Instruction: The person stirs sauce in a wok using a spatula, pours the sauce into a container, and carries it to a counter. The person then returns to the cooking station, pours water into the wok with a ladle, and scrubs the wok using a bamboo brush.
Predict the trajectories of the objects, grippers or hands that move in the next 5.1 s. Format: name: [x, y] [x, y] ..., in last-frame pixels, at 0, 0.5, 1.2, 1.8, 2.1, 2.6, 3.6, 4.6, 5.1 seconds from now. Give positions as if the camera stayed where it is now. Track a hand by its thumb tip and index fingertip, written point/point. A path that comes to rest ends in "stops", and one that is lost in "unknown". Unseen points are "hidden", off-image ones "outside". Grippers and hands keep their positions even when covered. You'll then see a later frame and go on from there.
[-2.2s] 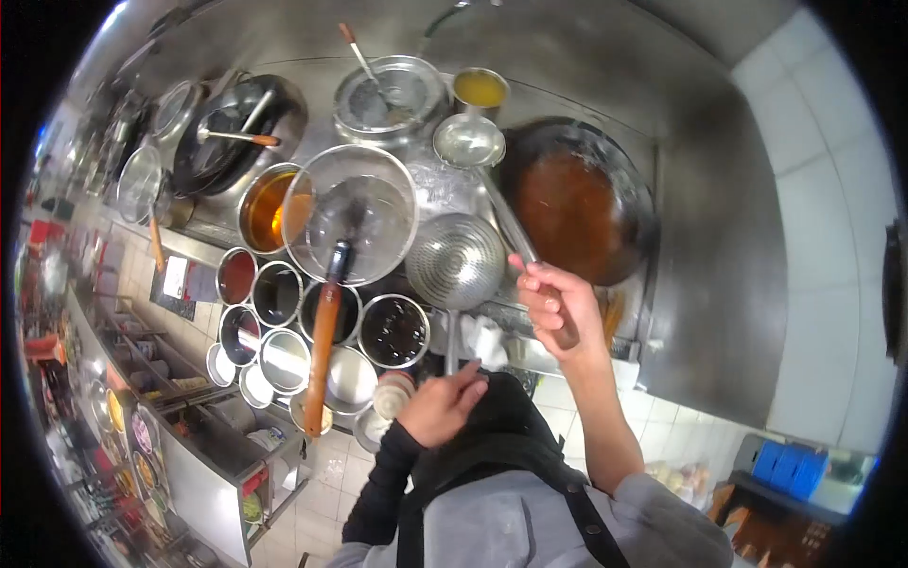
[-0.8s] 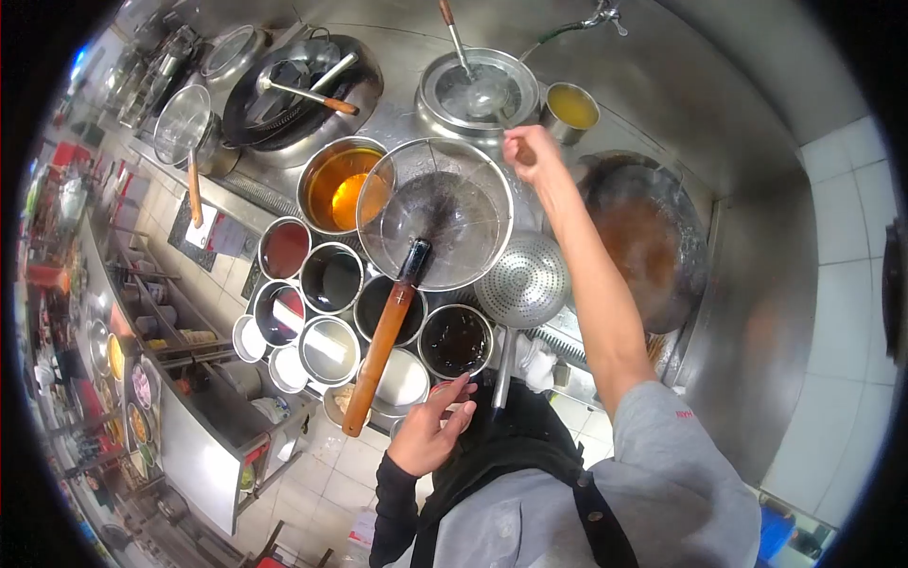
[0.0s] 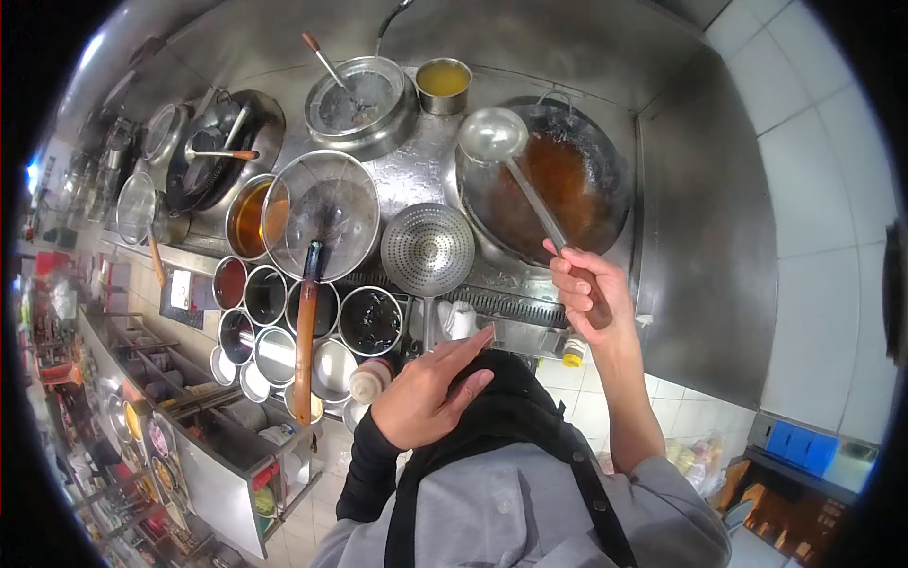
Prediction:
long steel ladle with wooden grip: [529, 195] [620, 190] [379, 107] [387, 130] [515, 171] [611, 178] [351, 122] [486, 71] [372, 88]
left hand: [487, 378]/[491, 334] [530, 390]/[526, 355] [381, 347]/[375, 353] [358, 347]/[360, 362] [442, 324]/[456, 324] [503, 371]/[509, 358] [370, 347]/[378, 335] [408, 349]/[417, 336] [380, 351]/[389, 338]
right hand: [574, 250]/[557, 248] [610, 231]/[609, 237] [393, 139]/[398, 140] [440, 157]/[419, 162] [583, 245]/[556, 235] [620, 280]/[624, 253] [378, 128]/[374, 135] [489, 107]/[487, 113] [375, 116]/[379, 123]

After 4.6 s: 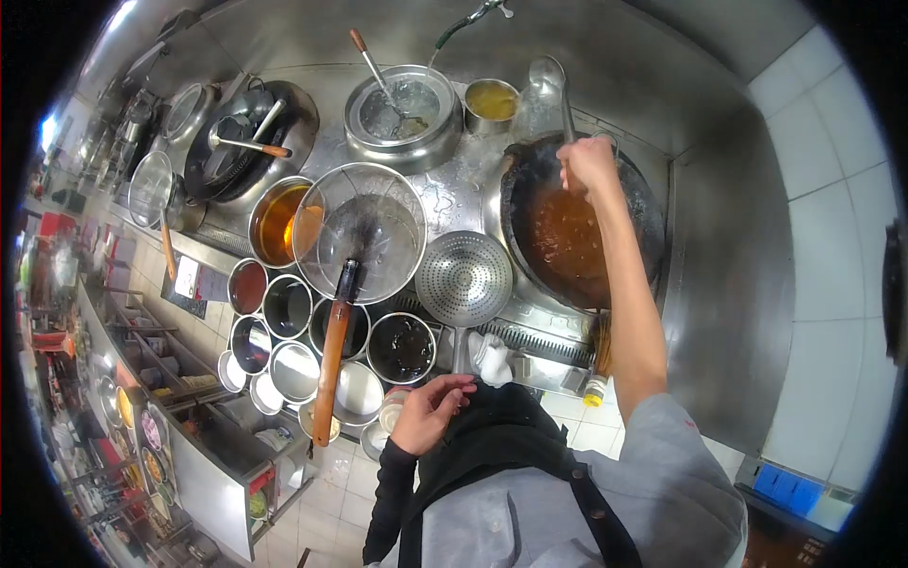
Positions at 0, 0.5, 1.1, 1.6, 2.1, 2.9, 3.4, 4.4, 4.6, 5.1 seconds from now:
long steel ladle with wooden grip: [566, 114] [436, 106] [585, 100] [722, 286] [687, 283] [431, 125] [515, 174] [667, 353] [631, 364] [639, 358]
bamboo wok brush: [602, 355] [602, 355] [602, 355] [602, 355] [602, 355] [602, 355] [602, 355] [602, 355] [602, 355] [622, 376]
left hand: [459, 392]/[467, 379] [428, 392]/[437, 379] [476, 382]/[485, 369] [764, 461]/[769, 442] [750, 474]/[755, 457] [428, 379]/[434, 365] [475, 283]/[469, 271] [502, 316]/[493, 293] [491, 359]/[484, 335] [496, 427]/[497, 413]
right hand: [563, 152]/[561, 159] [435, 137]/[438, 144] [586, 122]/[593, 129] [693, 364]/[695, 363] [668, 351]/[668, 345] [431, 145]/[433, 147] [559, 227]/[553, 229] [638, 430]/[659, 411] [596, 430]/[616, 415] [637, 406]/[630, 398]

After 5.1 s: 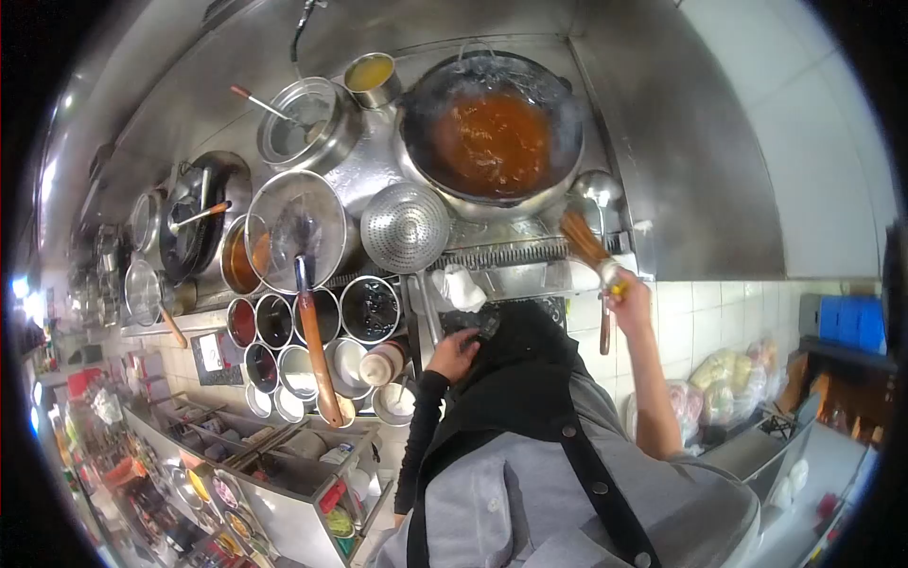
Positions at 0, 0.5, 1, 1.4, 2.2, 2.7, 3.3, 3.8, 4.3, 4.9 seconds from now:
bamboo wok brush: [589, 248] [457, 113] [444, 145] [460, 160] [542, 95] [539, 151] [531, 157] [447, 141] [489, 90] [514, 81]
left hand: [475, 346]/[474, 334] [482, 341]/[476, 336] [469, 367]/[465, 359] [469, 359]/[465, 356] [458, 377]/[454, 371] [461, 376]/[459, 373] [460, 375]/[457, 369] [464, 355]/[458, 351] [462, 290]/[434, 282] [457, 283]/[457, 283]
right hand: [616, 272]/[609, 267] [471, 129]/[482, 120] [463, 163]/[470, 149] [483, 176]/[488, 163] [547, 129]/[547, 110] [567, 175]/[563, 152] [558, 182]/[552, 161] [467, 160]/[476, 149] [499, 114]/[508, 106] [527, 114]/[531, 100]

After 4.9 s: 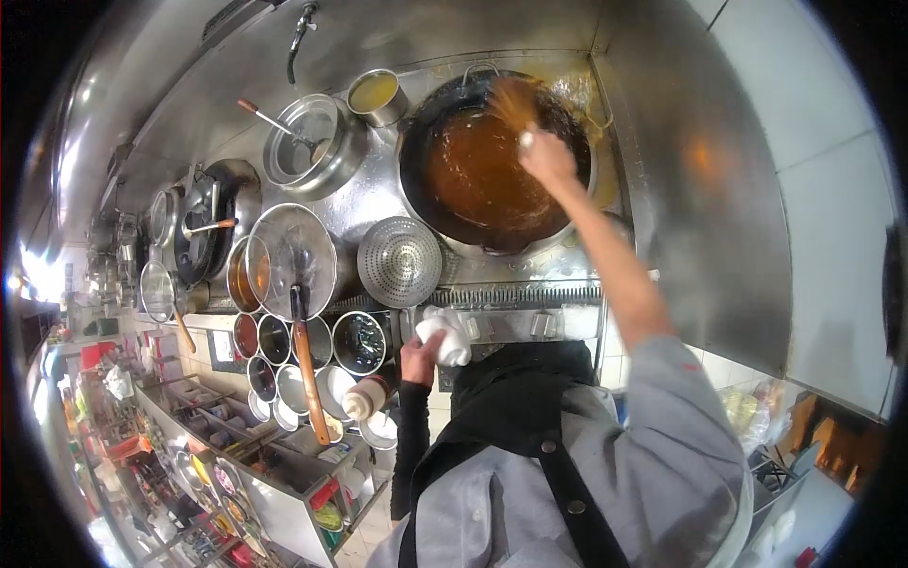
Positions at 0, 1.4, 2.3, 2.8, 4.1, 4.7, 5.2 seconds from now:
bamboo wok brush: [516, 112] [604, 137] [533, 247] [523, 251] [577, 243] [615, 287] [570, 293]
white cloth: [445, 339] [489, 262] [455, 287] [451, 280] [440, 298] [484, 255] [444, 325]
large black wok: [494, 162] [494, 162] [469, 188] [482, 166] [479, 197] [496, 168] [491, 160]
left hand: [438, 333]/[440, 330] [468, 239]/[491, 248] [453, 271]/[453, 277] [456, 261]/[443, 270] [444, 277]/[446, 280] [479, 240]/[481, 241] [457, 324]/[434, 312]
right hand: [526, 155]/[532, 138] [628, 185]/[627, 155] [564, 282]/[568, 264] [553, 282]/[554, 268] [621, 288]/[612, 277] [641, 323]/[637, 325] [588, 363]/[612, 346]

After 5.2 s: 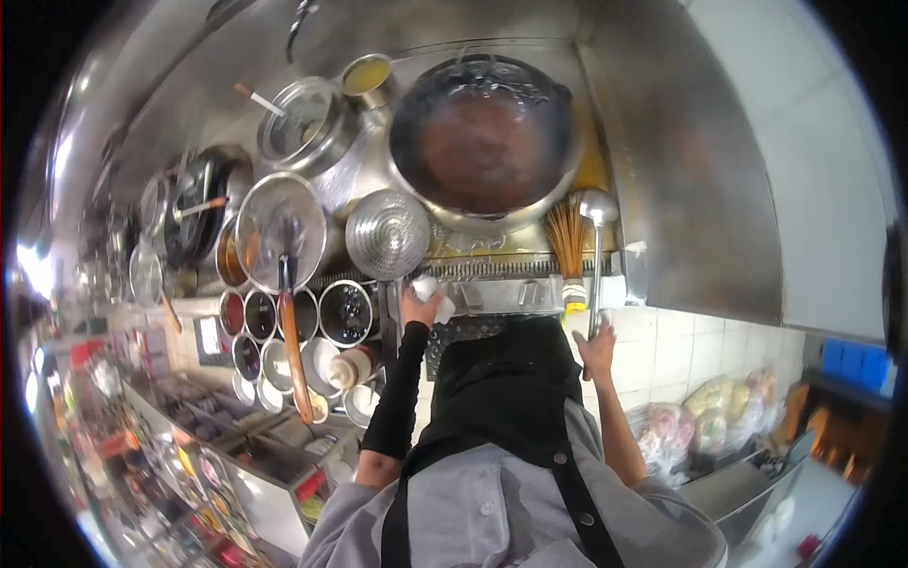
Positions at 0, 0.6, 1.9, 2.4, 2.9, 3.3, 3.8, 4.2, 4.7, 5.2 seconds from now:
long steel ladle with wooden grip: [597, 263] [444, 182] [341, 96] [290, 132] [302, 120] [289, 116] [291, 144] [316, 143] [429, 172] [290, 158]
perforated steel skimmer: [387, 236] [387, 236] [382, 237] [358, 209] [331, 160] [335, 167] [374, 209] [384, 236] stops
left hand: [444, 293]/[421, 283] [447, 330]/[413, 308] [402, 322]/[400, 332] [375, 284]/[383, 295] [337, 202]/[348, 200] [336, 219]/[350, 214] [385, 304]/[379, 303] [405, 334]/[375, 325] [365, 439]/[348, 420] [338, 443]/[327, 424]
right hand: [579, 333]/[603, 315] [451, 307]/[457, 305] [350, 123]/[354, 130] [286, 136]/[287, 137] [310, 132]/[317, 135] [312, 135]/[324, 136] [295, 134]/[297, 140] [342, 141]/[329, 157] [438, 204]/[450, 220] [322, 196]/[330, 193]

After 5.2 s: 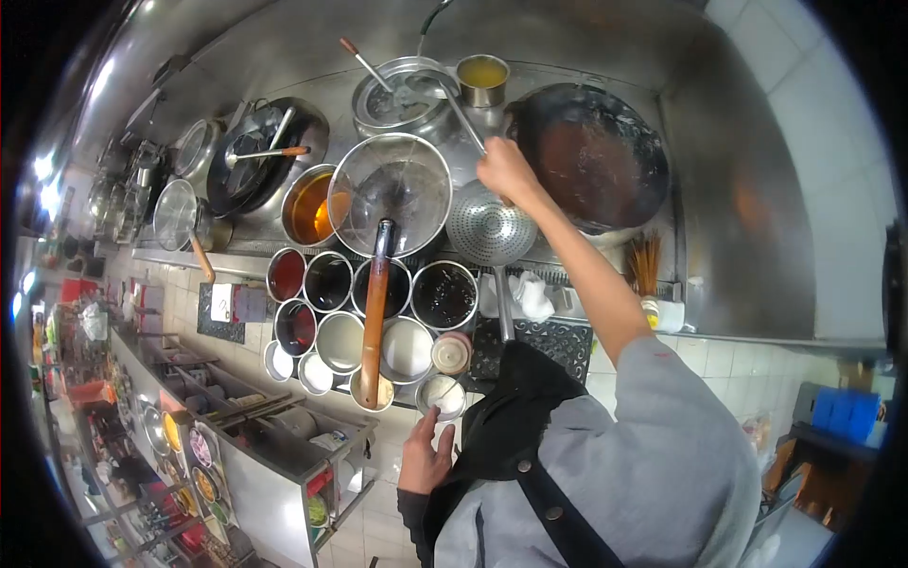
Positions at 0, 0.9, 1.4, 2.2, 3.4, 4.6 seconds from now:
long steel ladle with wooden grip: [460, 116] [456, 111] [626, 204] [668, 299] [671, 289] [671, 289]
bamboo wok brush: [647, 278] [647, 278] [647, 278] [647, 278] [585, 157] [640, 133]
left hand: [453, 429]/[436, 408] [449, 419]/[429, 396] [477, 460]/[464, 429] [594, 388]/[600, 359] [616, 320]/[623, 299] [548, 300]/[521, 274]
right hand: [487, 164]/[492, 165] [488, 124]/[476, 130] [652, 238]/[640, 242] [653, 361]/[659, 359] [593, 184]/[593, 171] [637, 162]/[641, 151]

